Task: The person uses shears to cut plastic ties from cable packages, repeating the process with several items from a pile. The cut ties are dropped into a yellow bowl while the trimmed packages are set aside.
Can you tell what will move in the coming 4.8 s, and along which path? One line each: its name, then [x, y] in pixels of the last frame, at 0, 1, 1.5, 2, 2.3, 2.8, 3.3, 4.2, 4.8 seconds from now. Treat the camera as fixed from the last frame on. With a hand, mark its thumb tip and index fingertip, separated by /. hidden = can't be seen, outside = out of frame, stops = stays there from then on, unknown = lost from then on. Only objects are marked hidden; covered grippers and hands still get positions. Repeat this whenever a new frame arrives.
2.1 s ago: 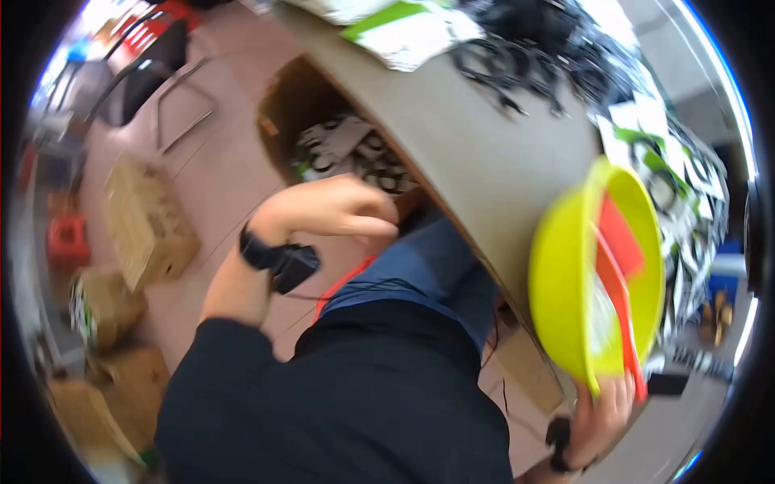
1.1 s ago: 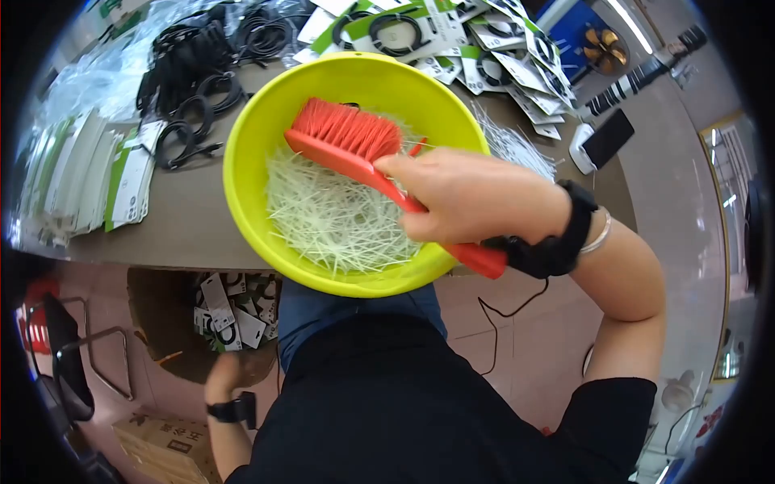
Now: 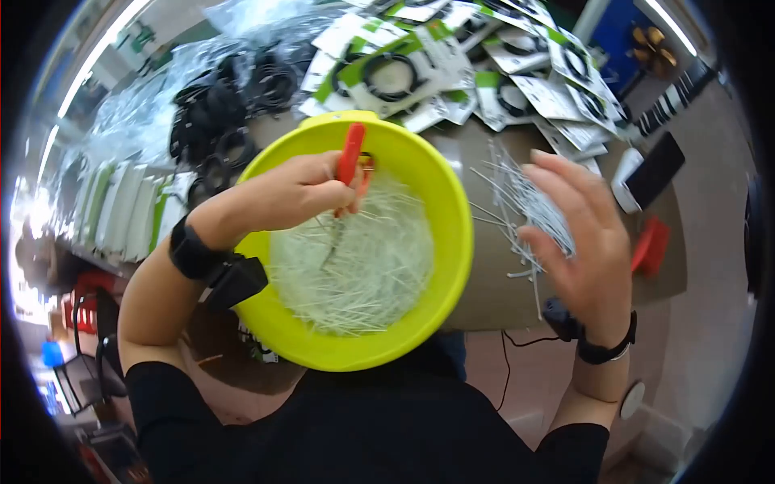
red-handled shears: [348, 188] [295, 191] [282, 277] [519, 145] [498, 148] [495, 187] [374, 244] [367, 257] [339, 275]
green-white USB cable package: [394, 75] [394, 75] [394, 75] [380, 45] [374, 33] [262, 112] [236, 206] [263, 220] [269, 221]
left hand: [353, 198]/[353, 198] [263, 228]/[291, 212] [287, 290]/[314, 252] [354, 58]/[364, 41] [342, 33]/[345, 20] [241, 124]/[306, 116] [202, 216]/[280, 213] [250, 228]/[304, 218] [270, 257]/[308, 219]
right hand: [536, 219]/[542, 163] [362, 178]/[386, 161] [347, 396]/[315, 219] [499, 187]/[530, 150] [478, 195]/[509, 159] [477, 204]/[517, 156] [422, 284]/[419, 218] [415, 287]/[406, 228] [397, 300]/[376, 249]

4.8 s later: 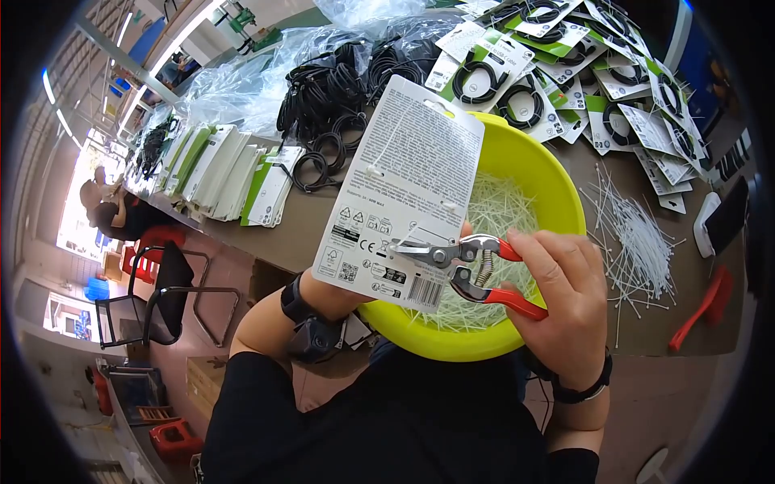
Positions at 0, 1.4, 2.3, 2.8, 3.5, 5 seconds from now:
red-handled shears: [470, 260] [507, 251] [515, 217] [634, 174] [637, 203] [651, 203]
green-white USB cable package: [400, 196] [394, 163] [385, 188] [269, 324] hidden hidden
left hand: [406, 229]/[444, 199] [367, 177]/[382, 149] [342, 247]/[317, 200] [254, 328]/[258, 322] [359, 411]/[360, 417] [358, 407]/[357, 412]
right hand: [519, 294]/[522, 237] [544, 287]/[558, 234] [467, 271]/[492, 228] [610, 202]/[620, 165] [620, 213]/[632, 183] [626, 210]/[638, 184]

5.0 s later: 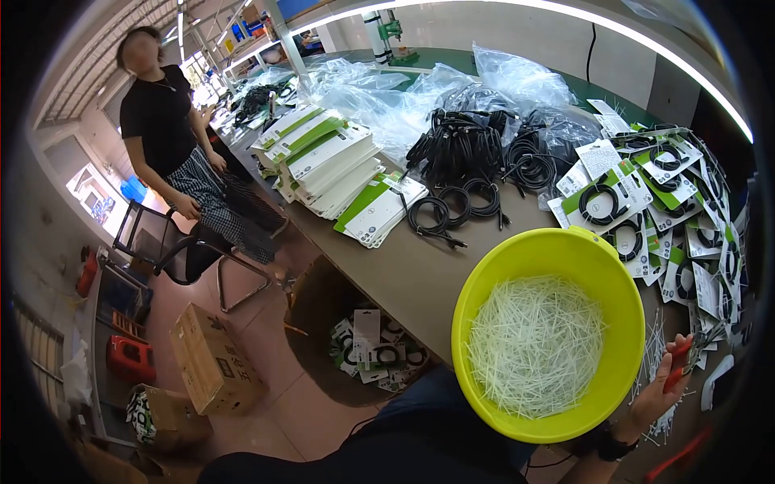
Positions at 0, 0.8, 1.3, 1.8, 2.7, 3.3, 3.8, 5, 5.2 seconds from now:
red-handled shears: [688, 356] [688, 346] [675, 348] [672, 342] [625, 372] [594, 376] [597, 386] [596, 352] [588, 350]
green-white USB cable package: [604, 200] [604, 200] [604, 200] [605, 202] [580, 290] [559, 325] [561, 322] [571, 328] [572, 329]
left hand: [346, 437]/[341, 440] [371, 334]/[383, 327] [591, 194]/[582, 176] [591, 201]/[580, 188] [546, 266]/[592, 307] [525, 306]/[570, 340] [551, 304]/[582, 331] [558, 315]/[571, 352] [561, 321]/[573, 352]
right hand: [669, 357]/[685, 339] [663, 355]/[685, 337] [653, 358]/[679, 338] [653, 352]/[679, 333] [616, 399]/[659, 364] [602, 413]/[635, 376] [604, 409]/[633, 381] [610, 382]/[638, 349] [601, 383]/[622, 352]

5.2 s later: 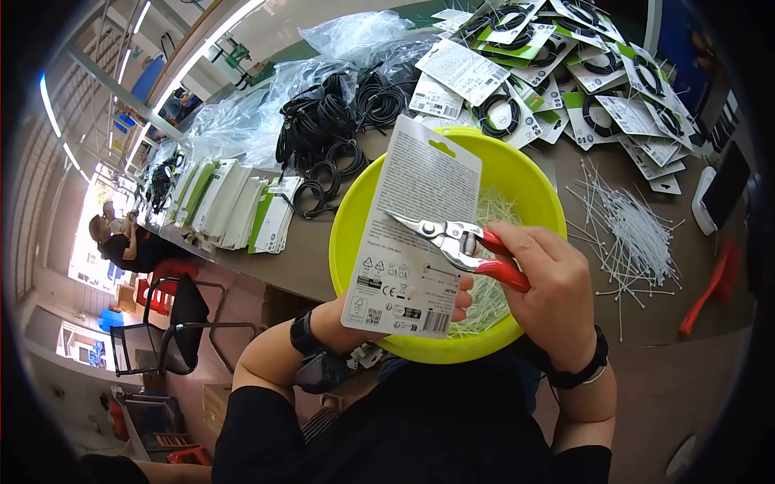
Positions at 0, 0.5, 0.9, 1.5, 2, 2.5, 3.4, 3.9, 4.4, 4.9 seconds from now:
red-handled shears: [458, 242] [506, 244] [479, 254] [432, 258] [425, 241] [439, 215] [659, 193] [658, 178] [630, 192] [615, 208]
green-white USB cable package: [413, 230] [370, 177] [379, 177] [418, 185] [412, 173] [400, 175] [246, 330] hidden hidden hidden
green-white USB cable package: [463, 70] [463, 70] [463, 70] [463, 70] [463, 70] [463, 70] [463, 70] [463, 70] [463, 70] [465, 25]
left hand: [398, 229]/[457, 250] [352, 203]/[358, 173] [372, 230]/[365, 193] [390, 216]/[405, 185] [402, 232]/[412, 192] [393, 221]/[400, 184] [234, 339]/[231, 328] [266, 301]/[266, 293] [464, 92]/[451, 97] [415, 41]/[423, 51]
right hand: [507, 269]/[502, 225] [543, 271]/[554, 220] [528, 275]/[526, 232] [495, 265]/[500, 229] [481, 246]/[483, 215] [488, 242]/[494, 202] [651, 181]/[649, 165] [631, 195]/[641, 169] [607, 209]/[626, 175] [598, 216]/[620, 178]

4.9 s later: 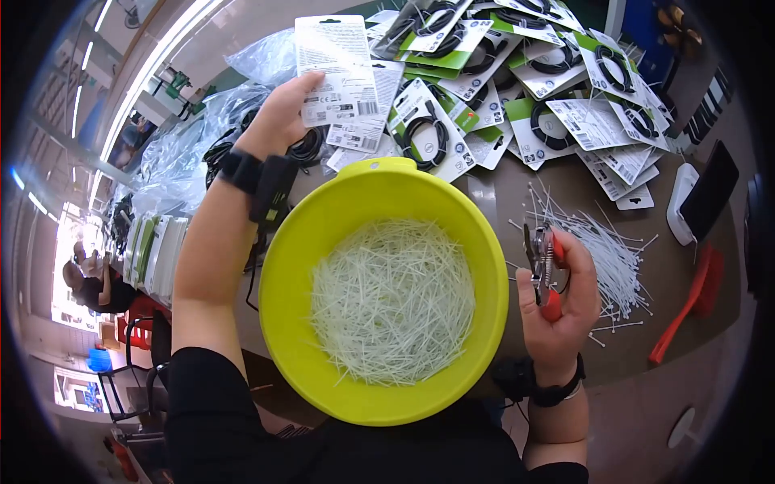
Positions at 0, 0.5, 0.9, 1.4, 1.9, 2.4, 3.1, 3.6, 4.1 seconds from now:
red-handled shears: [544, 269] [455, 300] [434, 311] [443, 314] [404, 320] [418, 339] [424, 268] [508, 245] [398, 329]
green-white USB cable package: [334, 70] [284, 264] [305, 295] [340, 309] [364, 315] [330, 290] [369, 287] [327, 291] [260, 257]
left hand: [320, 71]/[333, 78] [256, 279]/[279, 245] [278, 311]/[302, 274] [319, 326]/[344, 293] [343, 341]/[367, 304] [307, 294]/[337, 273] [366, 348]/[362, 290] [291, 317]/[322, 269] [250, 267]/[269, 234]
right hand: [523, 276]/[552, 232] [491, 325]/[507, 281] [484, 334]/[485, 295] [491, 334]/[493, 296] [469, 335]/[453, 303] [481, 344]/[465, 314] [402, 347]/[420, 294] [444, 325]/[458, 255] [453, 359]/[442, 321]

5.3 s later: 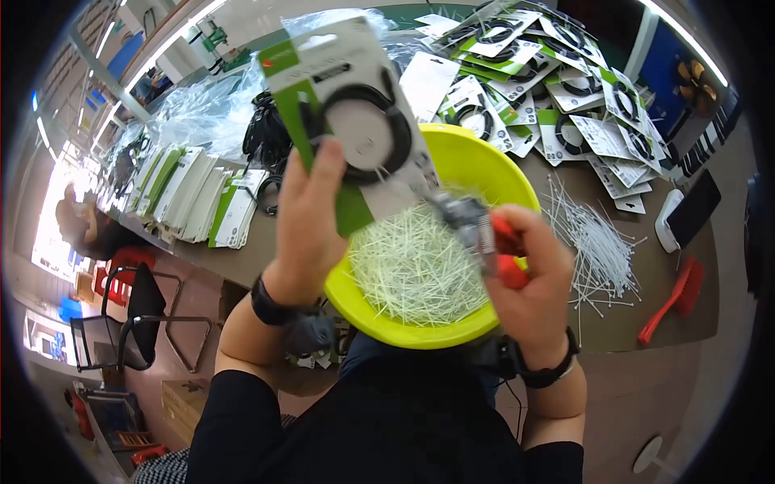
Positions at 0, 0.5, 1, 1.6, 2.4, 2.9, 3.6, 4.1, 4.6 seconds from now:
red-handled shears: [475, 227] [462, 230] [588, 153] [585, 183] [527, 180] [482, 224] [491, 256] [477, 257] [469, 234]
green-white USB cable package: [351, 125] [352, 156] [279, 260] [286, 249] stops
green-white USB cable package: [426, 83] [426, 83] [426, 83] [425, 90] [360, 83] [385, 195] [405, 217] [415, 217] [436, 229]
left hand: [335, 142]/[352, 126] [335, 177]/[344, 148] [258, 260]/[254, 248] [392, 105]/[381, 94] [321, 99]/[335, 94] [345, 208]/[366, 190] [371, 223]/[395, 208] [387, 227]/[410, 209] [405, 251]/[424, 225]
right hand: [470, 258]/[481, 216] [445, 252]/[451, 216] [560, 189]/[565, 161] [558, 200]/[577, 173] [532, 206]/[553, 168] [516, 258]/[528, 208] [532, 266]/[533, 227] [516, 280]/[514, 239] [515, 251]/[514, 212]

